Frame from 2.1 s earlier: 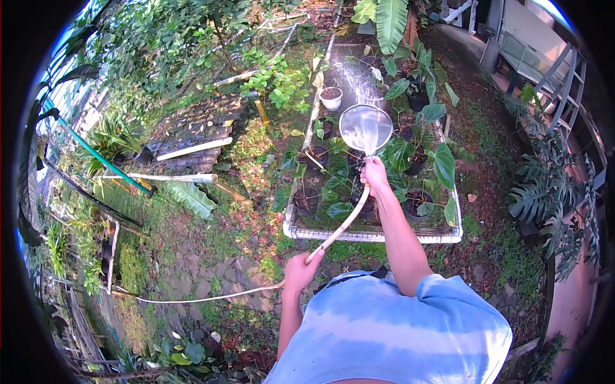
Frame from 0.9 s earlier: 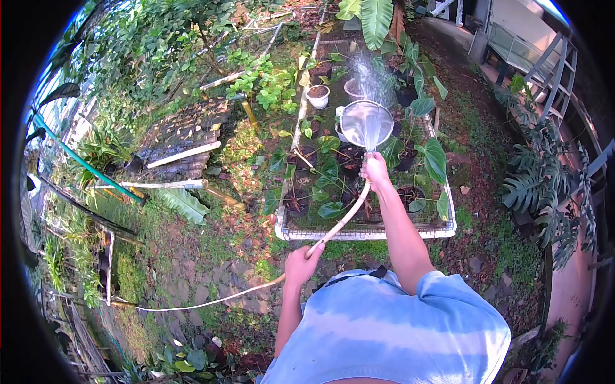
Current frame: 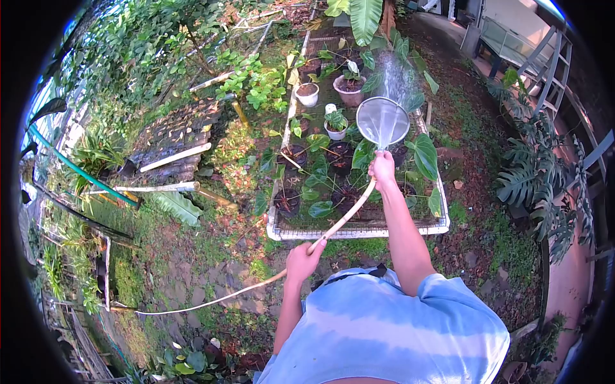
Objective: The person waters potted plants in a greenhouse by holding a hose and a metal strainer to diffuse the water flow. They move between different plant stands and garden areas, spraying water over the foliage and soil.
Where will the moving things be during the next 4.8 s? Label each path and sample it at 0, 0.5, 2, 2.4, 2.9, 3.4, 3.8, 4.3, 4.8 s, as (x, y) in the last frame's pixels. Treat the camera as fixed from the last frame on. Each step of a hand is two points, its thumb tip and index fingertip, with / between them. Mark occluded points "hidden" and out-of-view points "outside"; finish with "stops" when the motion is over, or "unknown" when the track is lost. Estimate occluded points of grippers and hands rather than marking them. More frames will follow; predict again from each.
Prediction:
round metal mesh strainer: (382, 121) (378, 120) (332, 186) (365, 204) (384, 185) (411, 201) (428, 216) (466, 201) (480, 152)
pale yellow garden hose: (341, 223) (346, 223) (358, 284) (397, 295) (440, 268) (473, 261) (470, 284) (488, 281) (510, 238)
left hand: (323, 243)/(314, 258) (327, 243)/(317, 258) (358, 312)/(354, 327) (398, 327)/(390, 339) (453, 297)/(446, 314) (497, 283)/(491, 297) (480, 313)/(474, 326) (493, 307)/(484, 319) (521, 256)/(513, 272)
right hand: (379, 151)/(376, 153) (377, 150)/(374, 152) (346, 211)/(343, 215) (382, 223)/(378, 225) (403, 203)/(398, 204) (424, 214)/(428, 216) (443, 234)/(441, 239) (472, 223)/(469, 227) (489, 175)/(484, 177)

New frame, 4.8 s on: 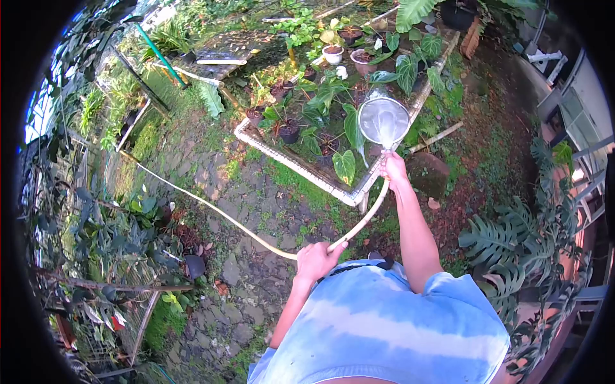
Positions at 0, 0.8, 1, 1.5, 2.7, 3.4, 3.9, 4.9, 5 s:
round metal mesh strainer: (383, 121) (343, 139) (352, 132) (340, 139) (407, 108) (393, 101) (392, 107) (438, 84) (430, 90)
pale yellow garden hose: (360, 226) (374, 233) (371, 227) (359, 240) (410, 197) (396, 192) (389, 199) (431, 165) (432, 169)
left hand: (344, 246)/(329, 258) (376, 261)/(364, 279) (368, 257)/(355, 273) (349, 274)/(342, 284) (404, 220)/(389, 236) (389, 214)/(376, 230) (373, 225)/(361, 240) (422, 187)/(406, 201) (425, 189)/(409, 205)
right hand: (388, 151)/(382, 152) (357, 163)/(353, 166) (364, 157)/(360, 160) (353, 169)/(350, 171) (413, 137)/(409, 138) (400, 127)/(395, 129) (399, 138)/(395, 139) (439, 113)/(436, 114) (435, 116)/(430, 118)

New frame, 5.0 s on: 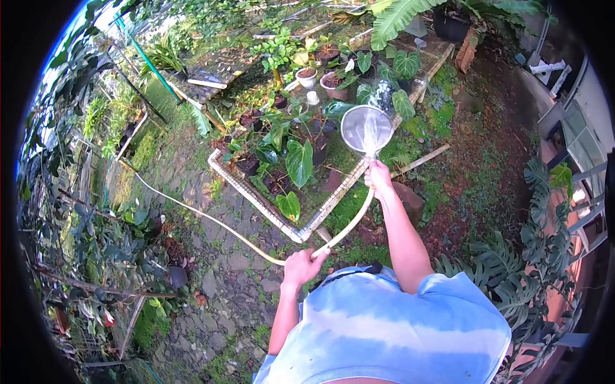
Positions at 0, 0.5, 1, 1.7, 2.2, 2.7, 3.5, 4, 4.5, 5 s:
round metal mesh strainer: (367, 129) (365, 136) (386, 129) (382, 132) (381, 128) (361, 111) (351, 118) (315, 125) (317, 114) (313, 111)
pale yellow garden hose: (351, 226) (343, 229) (342, 228) (340, 234) (345, 229) (340, 220) (330, 225) (313, 230) (313, 223) (312, 220)
left hand: (328, 252)/(314, 264) (317, 260)/(306, 271) (314, 255)/(302, 265) (312, 263)/(300, 274) (317, 259)/(304, 270) (317, 252)/(307, 262) (310, 256)/(300, 266) (294, 264)/(289, 273) (295, 255)/(290, 266) (294, 253)/(289, 263)
right hand: (371, 160)/(365, 162) (364, 167)/(361, 170) (378, 162)/(373, 162) (376, 168)/(371, 171) (377, 163)/(372, 163) (363, 147)/(358, 147) (354, 152)/(350, 151) (323, 156)/(319, 158) (324, 145)/(320, 147) (323, 144)/(318, 144)

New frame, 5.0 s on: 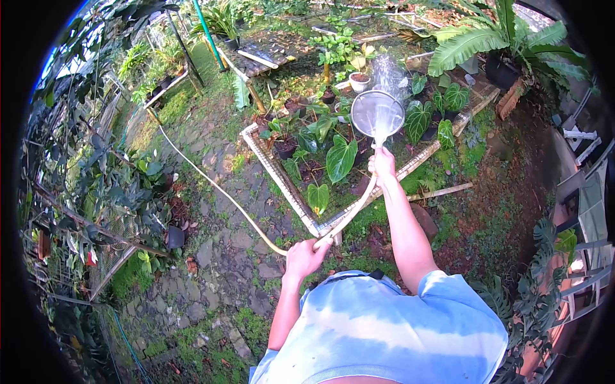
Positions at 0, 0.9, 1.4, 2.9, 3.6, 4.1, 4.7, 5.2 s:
round metal mesh strainer: (378, 114) (377, 116) (343, 142) (277, 179) (270, 183) (314, 203) (312, 225) (336, 234)
pale yellow garden hose: (352, 215) (349, 218) (334, 233) (289, 267) (296, 274) (320, 294) (310, 309) (308, 323)
left hand: (329, 243)/(318, 251) (327, 247)/(316, 254) (313, 262)/(302, 272) (266, 298)/(262, 304) (279, 309)/(275, 313) (300, 326)/(289, 332) (286, 338)/(276, 341) (280, 343)/(269, 342)
right hand: (378, 147)/(373, 146) (377, 149)/(372, 148) (349, 170)/(345, 171) (292, 204)/(289, 206) (287, 209)/(284, 211) (323, 230)/(320, 234) (319, 251)/(316, 252) (337, 266)/(332, 265)

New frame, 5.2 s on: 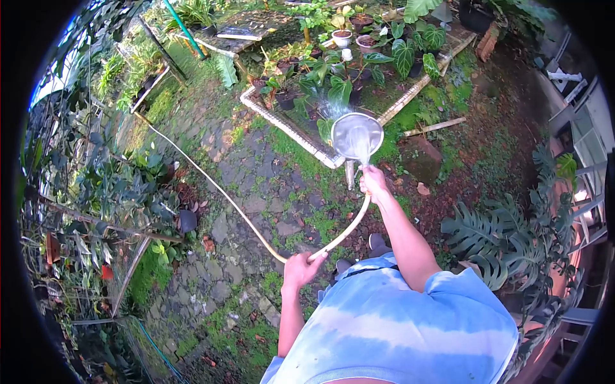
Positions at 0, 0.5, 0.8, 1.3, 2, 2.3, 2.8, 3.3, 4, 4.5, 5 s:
round metal mesh strainer: (357, 136) (408, 115) (435, 99) (449, 88) (454, 88) (460, 90) (459, 91) (455, 89) (429, 87) (403, 101) (427, 82)
pale yellow garden hose: (349, 229) (387, 207) (419, 183) (442, 166) (444, 160) (447, 159) (448, 161) (446, 160) (425, 168) (401, 188) (402, 185)
left hand: (326, 256)/(313, 264) (368, 233)/(352, 244) (406, 209)/(389, 222) (436, 188)/(420, 198) (437, 180)/(422, 193) (440, 179)/(424, 192) (440, 178)/(424, 192) (440, 176)/(424, 189) (413, 190)/(399, 203) (388, 218)/(374, 229) (357, 227)/(351, 238)
right hand: (364, 167)/(359, 169) (408, 145)/(403, 146) (433, 128)/(428, 127) (450, 114)/(444, 114) (454, 113)/(449, 113) (458, 115)/(453, 114) (458, 115)/(453, 115) (456, 113)/(450, 114) (432, 115)/(427, 115) (408, 129)/(404, 131) (432, 106)/(428, 109)

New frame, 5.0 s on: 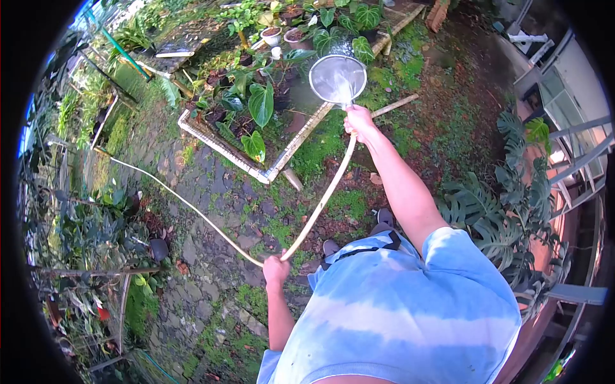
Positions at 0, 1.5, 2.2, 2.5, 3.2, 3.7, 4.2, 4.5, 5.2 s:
round metal mesh strainer: (338, 80) (438, 10) (451, 7) (452, 7) (450, 10) (455, 9) (452, 7) (452, 7) (447, 5)
pale yellow garden hose: (321, 204) (428, 94) (440, 69) (445, 66) (440, 73) (443, 72) (443, 72) (442, 70) (441, 66)
left hand: (285, 251)/(283, 261) (402, 148)/(396, 154) (423, 106)/(411, 118) (433, 103)/(420, 114) (428, 107)/(413, 121) (433, 103)/(416, 122) (432, 103)/(414, 120) (433, 101)/(417, 118) (437, 98)/(422, 116)
right hand: (347, 106)/(343, 110) (439, 32)/(435, 32) (451, 25)/(447, 25) (453, 25)/(449, 25) (450, 27)/(446, 27) (454, 28)/(451, 28) (452, 26)/(448, 27) (451, 26)/(448, 26) (445, 23)/(444, 23)

